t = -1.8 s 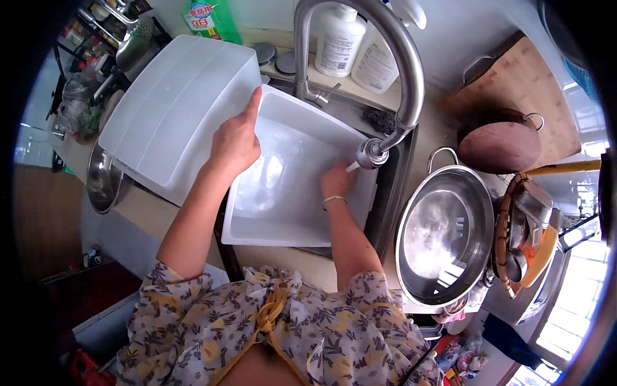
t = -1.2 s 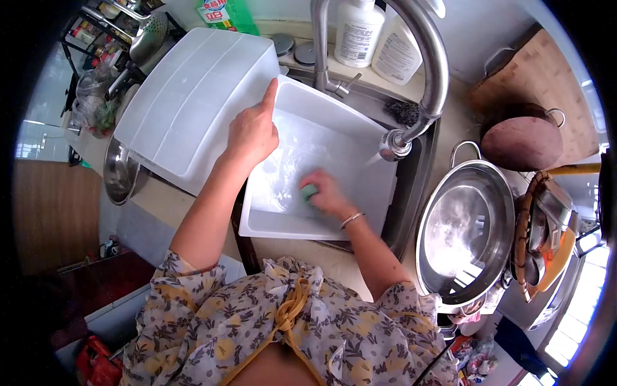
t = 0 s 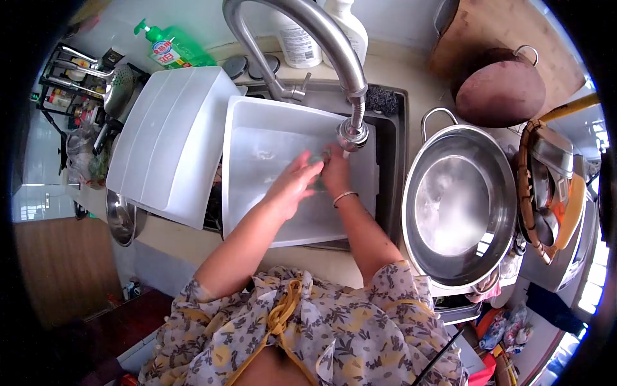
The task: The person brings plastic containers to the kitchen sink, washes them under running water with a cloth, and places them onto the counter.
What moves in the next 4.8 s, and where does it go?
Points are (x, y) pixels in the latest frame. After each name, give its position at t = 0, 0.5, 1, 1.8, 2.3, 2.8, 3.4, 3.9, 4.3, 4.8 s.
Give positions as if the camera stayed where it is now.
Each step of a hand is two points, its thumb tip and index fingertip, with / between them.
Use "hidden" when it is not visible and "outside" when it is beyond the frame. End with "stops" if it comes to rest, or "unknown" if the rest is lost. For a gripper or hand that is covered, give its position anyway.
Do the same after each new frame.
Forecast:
green cloth: (319, 172) (311, 144) (300, 110) (273, 143) (296, 137) (253, 224) (245, 205) (290, 211) (302, 215) (316, 219)
left hand: (315, 158)/(314, 160) (245, 166)/(232, 132) (251, 152)/(241, 134) (245, 157)/(237, 137) stops
right hand: (324, 156)/(327, 148) (356, 149)/(365, 139) (297, 117)/(307, 103) (283, 153)/(279, 138) (295, 139)/(298, 132) (264, 216)/(254, 214) (248, 200)/(238, 196) (287, 218)/(278, 222) (312, 176)/(315, 172) (318, 221)/(317, 219)

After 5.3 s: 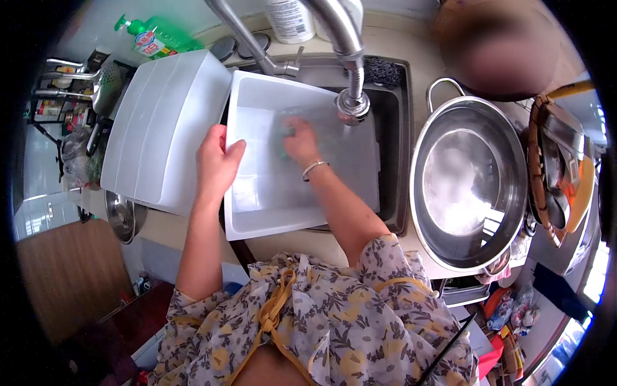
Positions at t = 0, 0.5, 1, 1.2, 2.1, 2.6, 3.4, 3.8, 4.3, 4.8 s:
white plastic container: (299, 156) (284, 164) (245, 185) (232, 212) (169, 237) (123, 268) (173, 285) (241, 268) (294, 193) (292, 199)
green cloth: (286, 140) (347, 175) (347, 167) (335, 168) (322, 175) (351, 152) (375, 139) (379, 142) (376, 147) (358, 153)
flexible chrome faucet nozzle: (353, 105) (353, 105) (353, 105) (353, 105) (353, 105) (353, 105) (350, 104) (354, 114) (344, 120) (317, 132)
left hand: (240, 143)/(233, 136) (251, 139)/(235, 139) (159, 192)/(147, 191) (149, 223)/(126, 237) (107, 281)/(95, 291) (87, 350)/(81, 356) (107, 323)/(93, 332) (209, 313)/(196, 334) (260, 238)/(248, 245) (280, 232)/(268, 231)
right hand: (289, 135)/(290, 123) (341, 161)/(344, 152) (347, 161)/(347, 153) (334, 162)/(339, 150) (322, 169)/(323, 158) (350, 134)/(386, 103) (361, 113)/(365, 90) (362, 119)/(361, 84) (358, 124)/(357, 94) (337, 126)/(327, 112)

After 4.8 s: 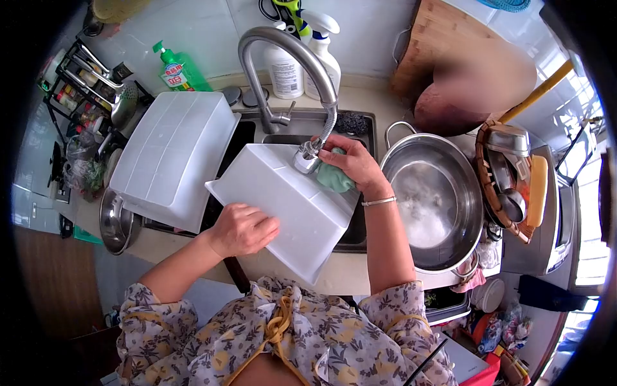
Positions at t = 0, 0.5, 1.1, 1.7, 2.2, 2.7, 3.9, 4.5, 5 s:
white plastic container: (287, 205) (290, 200) (255, 219) (190, 227) (168, 131) (227, 182) (277, 177) stops
green cloth: (335, 175) (347, 176) (346, 174) (336, 211) (327, 229) (321, 242) (344, 216) hidden hidden
flexible chrome faucet nozzle: (308, 155) (325, 154) (327, 151) hidden hidden hidden (329, 144) stops
left hand: (276, 232)/(268, 228) (249, 194)/(230, 168) (164, 201)/(173, 164) (156, 311)/(103, 255) (307, 174)/(303, 165) (208, 208)/(201, 164) (144, 336)/(102, 279) (137, 310)/(95, 265) (185, 165)/(176, 126)
right hand: (320, 155)/(314, 146) (335, 158)/(333, 145) (335, 155)/(337, 136) (333, 184)/(332, 171) (248, 257)/(255, 201) (311, 220)/(302, 211) (336, 197)/(340, 191) (336, 196)/(346, 189) (326, 188)/(336, 177)

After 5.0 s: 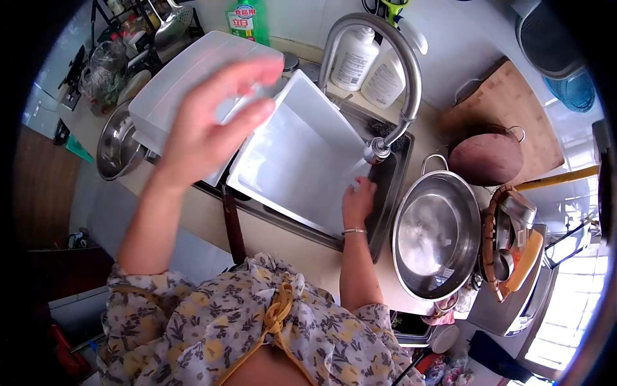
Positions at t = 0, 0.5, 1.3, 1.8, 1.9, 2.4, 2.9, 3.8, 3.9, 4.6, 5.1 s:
white plastic container: (301, 159) (305, 151) (289, 137) (263, 97) (260, 88) (187, 58) (146, 44) (103, 8) (112, 10) (136, 23) (144, 35)
green cloth: hidden (313, 157) (327, 193) (324, 210) (321, 212) (320, 205) (319, 197) hidden hidden (316, 202) (317, 204)
left hand: (266, 114)/(273, 67) (261, 150)/(266, 121) (273, 138)/(271, 105) (186, 123)/(202, 64) (156, 126)/(170, 57) unknown
right hand: (349, 188)/(361, 181) (319, 151)/(324, 140) (334, 179)/(333, 174) (323, 203)/(327, 191) (317, 210)/(318, 200) (300, 225)/(306, 221) (313, 195)/(321, 192) (316, 191)/(319, 195) stops

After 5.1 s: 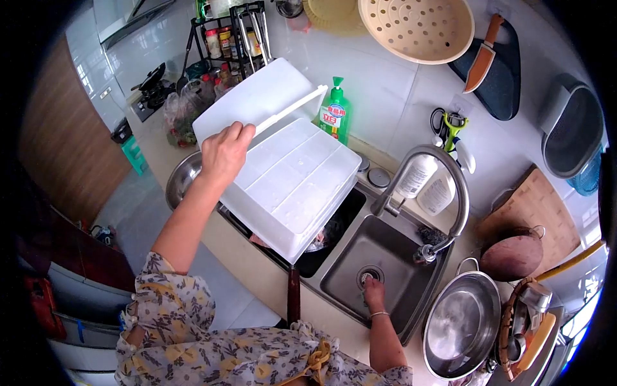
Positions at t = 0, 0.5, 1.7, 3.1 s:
white plastic container: (258, 106) (259, 110) (259, 140) (259, 140)
green cloth: (363, 291) (364, 286) (384, 267) (220, 314)
left hand: (241, 136)/(245, 134) (260, 150)/(247, 139) (395, 264)/(392, 251) (200, 320)/(225, 283)
right hand: (368, 277)/(366, 284) (362, 279)/(366, 276) (397, 273)/(400, 252) (225, 310)/(242, 302)

